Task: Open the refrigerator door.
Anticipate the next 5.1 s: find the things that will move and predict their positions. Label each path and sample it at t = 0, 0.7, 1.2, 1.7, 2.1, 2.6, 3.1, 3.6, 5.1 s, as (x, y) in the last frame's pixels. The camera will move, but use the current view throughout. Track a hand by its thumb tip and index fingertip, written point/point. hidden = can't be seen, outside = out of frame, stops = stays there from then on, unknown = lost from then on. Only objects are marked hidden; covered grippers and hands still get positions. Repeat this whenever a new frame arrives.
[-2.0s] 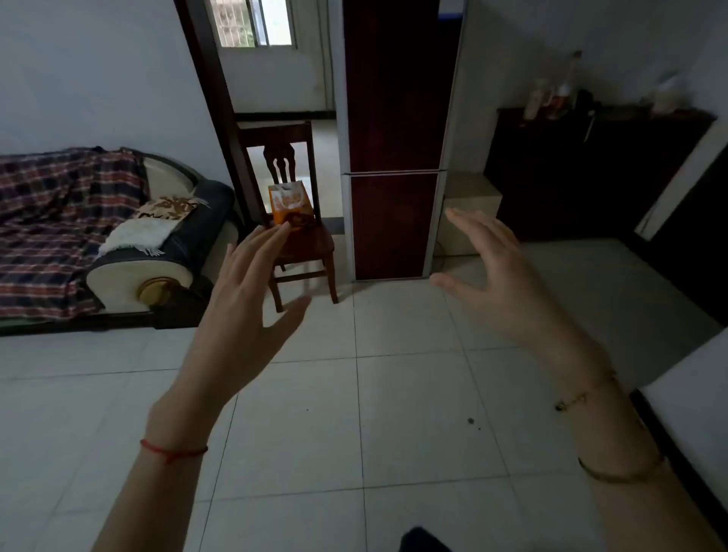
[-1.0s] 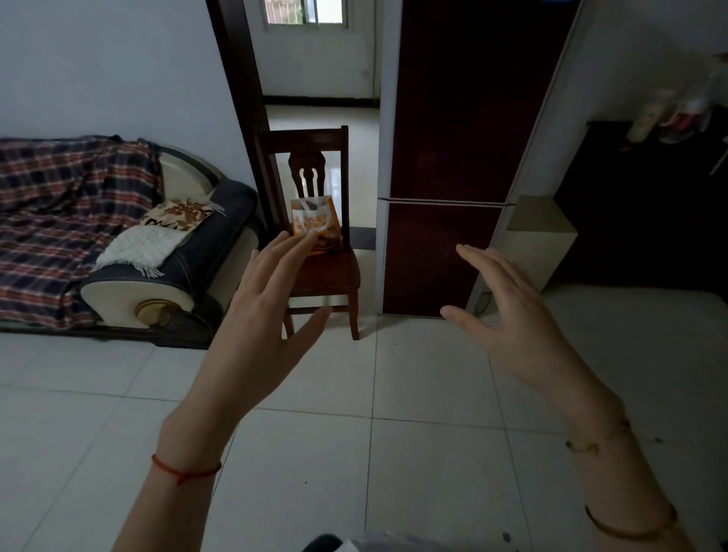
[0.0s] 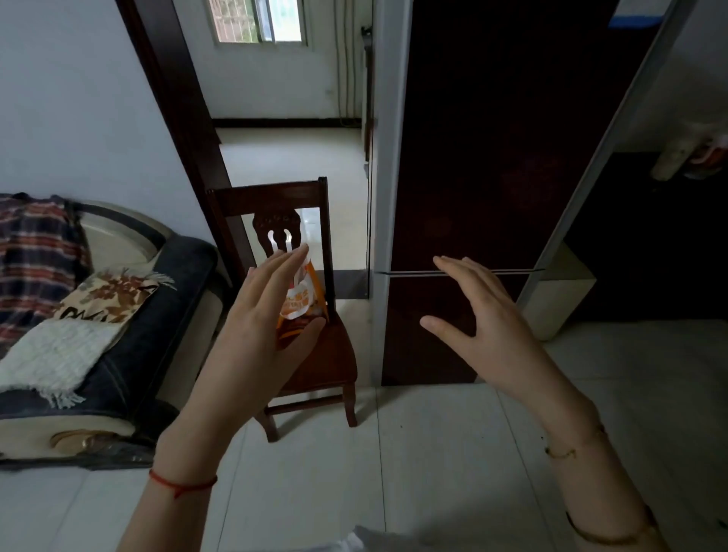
dark red upper refrigerator door: (500, 137) (500, 137) (500, 137) (498, 101) (497, 106) (503, 126) (506, 141) (531, 152) (706, 155)
left hand: (319, 324)/(303, 246) (362, 193)/(347, 153) (395, 123)/(371, 104) (388, 109)/(385, 109) (384, 111)/(385, 109) (396, 129)/(392, 127) (403, 149)/(415, 143) (427, 162)/(446, 157) (651, 234)/(695, 206)
right hand: (423, 316)/(434, 254) (425, 203)/(436, 167) (430, 142)/(445, 103) (414, 135)/(430, 96) (404, 137)/(423, 101) (404, 148)/(438, 115) (411, 157)/(460, 132) (447, 179)/(492, 158) outside

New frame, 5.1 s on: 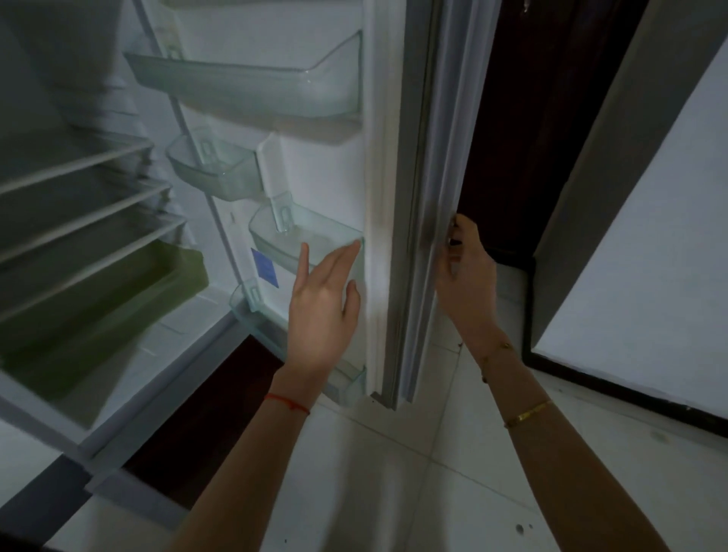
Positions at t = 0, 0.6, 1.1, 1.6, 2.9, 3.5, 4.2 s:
dark red upper refrigerator door: (313, 171) (348, 151) (353, 141) (346, 128) (353, 106) (376, 109) (419, 114)
left hand: (347, 281)/(355, 241) (403, 247)/(408, 208) (429, 217)/(428, 186) (442, 187)/(434, 165) (414, 157)/(414, 137) (423, 159)/(420, 136) (441, 184)/(420, 156)
right hand: (444, 248)/(453, 215) (476, 203)/(476, 175) (477, 178)/(476, 155) (462, 157)/(460, 136) (441, 115)/(423, 118) (443, 130)/(433, 122) (450, 163)/(436, 146)

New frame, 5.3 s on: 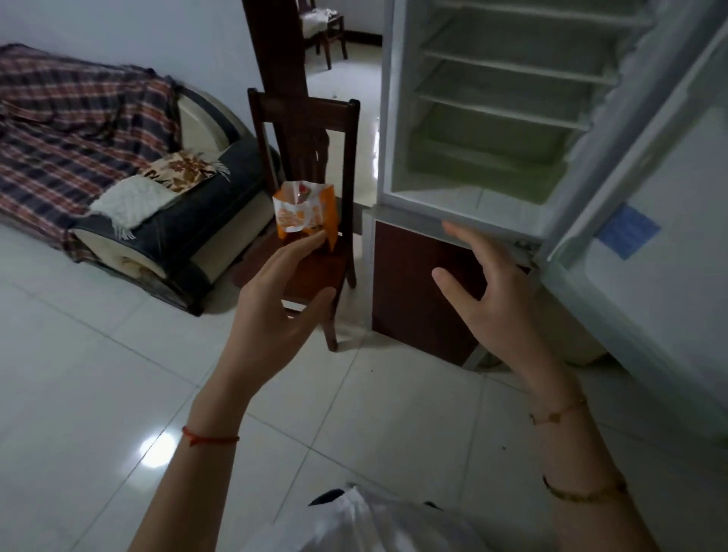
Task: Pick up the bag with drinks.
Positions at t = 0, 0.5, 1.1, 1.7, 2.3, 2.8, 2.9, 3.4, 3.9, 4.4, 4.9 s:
orange and white tote bag: (306, 213) (306, 213) (306, 213) (306, 213) (304, 212) (308, 226) (309, 228) (305, 214) (306, 219) (307, 219) (325, 233)
red-capped water bottle with blue picture label: hidden hidden hidden (301, 206) (301, 206) (301, 206) (301, 206) (292, 189) (279, 194) (277, 181) (314, 190)
red-capped water bottle with red and white label: hidden hidden hidden (301, 191) (301, 191) (301, 191) (301, 191) (296, 190) (290, 190) (303, 185) (342, 199)
white-capped clear bottle: hidden hidden hidden (285, 208) (285, 208) (285, 208) (285, 208) (278, 190) (271, 181) (291, 165) (326, 177)
red-capped water bottle with blue picture label: hidden hidden hidden hidden (319, 183) (319, 183) (319, 183) (312, 166) (306, 189) (291, 197) (313, 213)
green-capped water bottle: hidden hidden hidden (308, 197) (308, 197) (308, 197) (308, 197) (299, 183) (295, 193) (291, 191) (325, 204)
left hand: (329, 293)/(322, 236) (256, 244)/(245, 199) (248, 162)/(239, 135) (256, 162)/(247, 154) (268, 189)/(262, 200) (276, 199)/(277, 207) (277, 199)/(279, 209) (266, 170)/(263, 166) (263, 170)/(268, 166) (277, 148)/(278, 141) (308, 134)/(311, 132)
right hand: (436, 271)/(445, 225) (341, 220)/(345, 187) (316, 142)/(316, 123) (301, 137)/(297, 130) (292, 158)/(288, 161) (295, 188)/(297, 196) (300, 195)/(302, 199) (297, 171)/(301, 174) (315, 158)/(312, 164) (322, 156)/(316, 164) (352, 183)/(344, 191)

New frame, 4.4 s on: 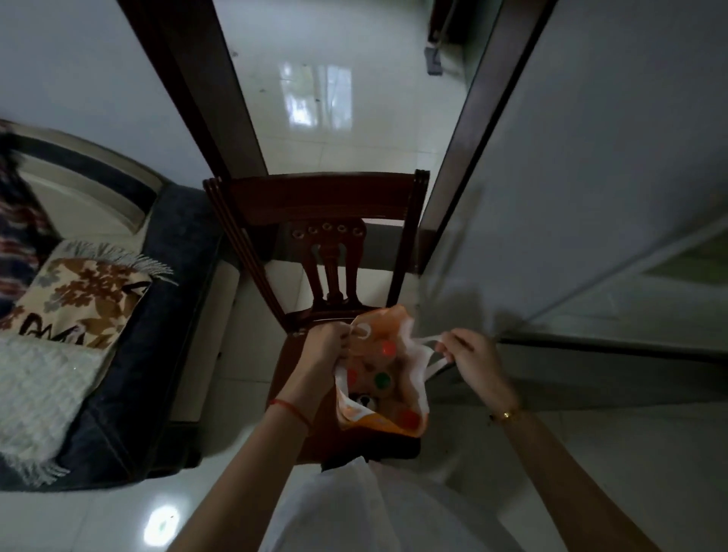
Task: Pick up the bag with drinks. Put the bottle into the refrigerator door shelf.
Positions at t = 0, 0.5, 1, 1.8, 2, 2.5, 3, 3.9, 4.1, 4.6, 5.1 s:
orange and white tote bag: (382, 376) (453, 431) (557, 544) outside outside outside outside outside outside outside outside
red-capped water bottle with blue picture label: (353, 378) (487, 442) outside outside outside outside outside outside outside outside outside
red-capped water bottle with red and white label: (384, 353) (528, 429) outside outside hidden hidden hidden outside outside outside outside
white-capped clear bottle: (362, 335) (506, 416) outside outside outside outside outside outside outside outside outside
red-capped water bottle with blue picture label: (402, 417) (516, 504) hidden hidden hidden hidden hidden outside outside outside outside
green-capped water bottle: (380, 382) (509, 456) outside outside outside outside outside outside outside outside hidden
left hand: (346, 335)/(358, 337) (505, 393)/(537, 415) outside outside outside outside outside outside outside outside outside
right hand: (445, 336)/(437, 353) (588, 441)/(587, 469) outside outside outside outside outside outside outside outside outside

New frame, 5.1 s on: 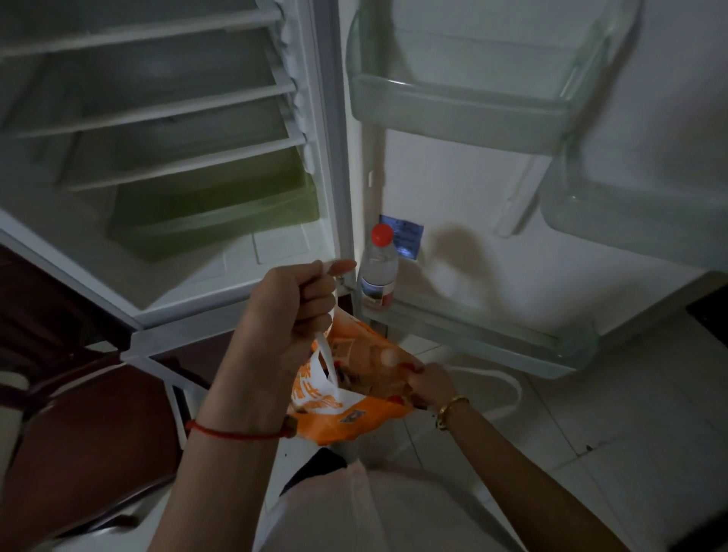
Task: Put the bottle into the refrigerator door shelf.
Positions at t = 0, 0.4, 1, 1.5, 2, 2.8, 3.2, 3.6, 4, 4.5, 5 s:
orange and white tote bag: (348, 389) (335, 391) (326, 370) (312, 377) (320, 369) (315, 382) (288, 388) (290, 380) (292, 384) (325, 396) (385, 410)
red-capped water bottle with red and white label: (402, 371) (400, 367) (425, 325) (434, 274) (415, 280) stops
white-capped clear bottle: (367, 357) (351, 361) (348, 353) (334, 363) (343, 359) (368, 372) (362, 374) (376, 357) (431, 339) (464, 294) (458, 294)
red-capped water bottle with blue picture label: (392, 399) (378, 393) (357, 383) (341, 376) (345, 363) hidden hidden (278, 391) (299, 410) (325, 435) (448, 429)
green-capped water bottle: hidden hidden hidden (364, 377) (373, 371) hidden hidden (354, 378) (320, 378) (355, 405) (423, 402)
left hand: (323, 269)/(355, 271) (297, 271)/(321, 268) (307, 266)/(331, 258) (291, 269)/(318, 268) (303, 272)/(333, 273) (312, 266)/(345, 271) (279, 267)/(311, 266) (283, 270)/(311, 268) (318, 265)/(344, 269) (330, 276)/(360, 283) (373, 291)/(413, 296)
right hand: (403, 371)/(411, 390) (397, 360)/(398, 375) (445, 288)/(456, 280) (443, 246)/(455, 236) (416, 250)/(430, 237) (384, 378)/(390, 389) (371, 366)/(378, 387) (391, 345)/(401, 357) (457, 309)/(480, 301) (487, 269)/(496, 258) (466, 273)/(476, 260)

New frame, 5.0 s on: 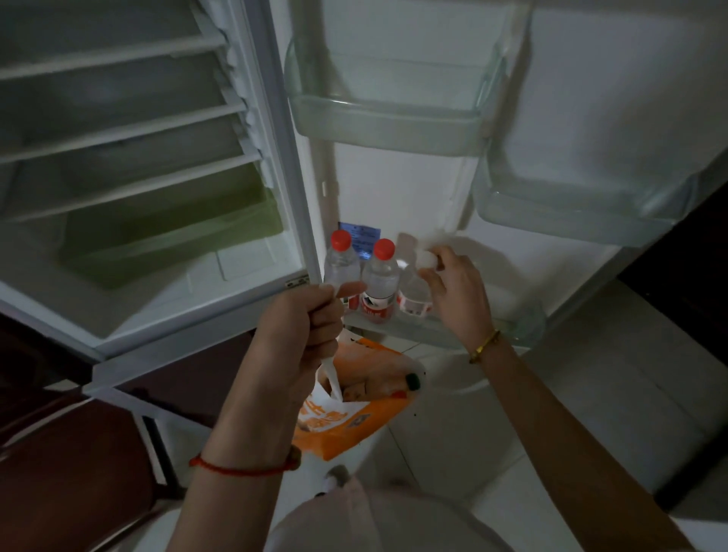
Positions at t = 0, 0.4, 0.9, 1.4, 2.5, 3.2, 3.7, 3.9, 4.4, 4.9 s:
orange and white tote bag: (350, 398) (375, 407) (407, 424) (452, 421) (397, 430) (417, 428) (417, 429) (410, 428) (427, 409) (417, 418)
red-capped water bottle with blue picture label: (394, 395) (425, 416) (436, 403) (442, 396) (492, 303) (476, 304) stops
green-capped water bottle: (384, 386) (402, 401) (433, 423) hidden (428, 436) (449, 435) (397, 414) (397, 414) (418, 390) (533, 330)
left hand: (330, 290)/(367, 291) (347, 296)/(381, 296) (369, 309)/(407, 307) (379, 311)/(415, 305) (351, 323)/(385, 319) (386, 314)/(419, 316) (393, 315)/(415, 329) (387, 312)/(424, 317) (342, 293)/(375, 286) (396, 306)/(424, 313)
right hand: (421, 268)/(429, 256) (417, 349)/(424, 363) (414, 414)/(408, 402) (434, 398)/(441, 393) (480, 275)/(482, 264) (478, 298)/(492, 296) (432, 422)/(434, 425) (420, 426)/(423, 414) (411, 382)/(412, 363) (553, 305)/(582, 298)

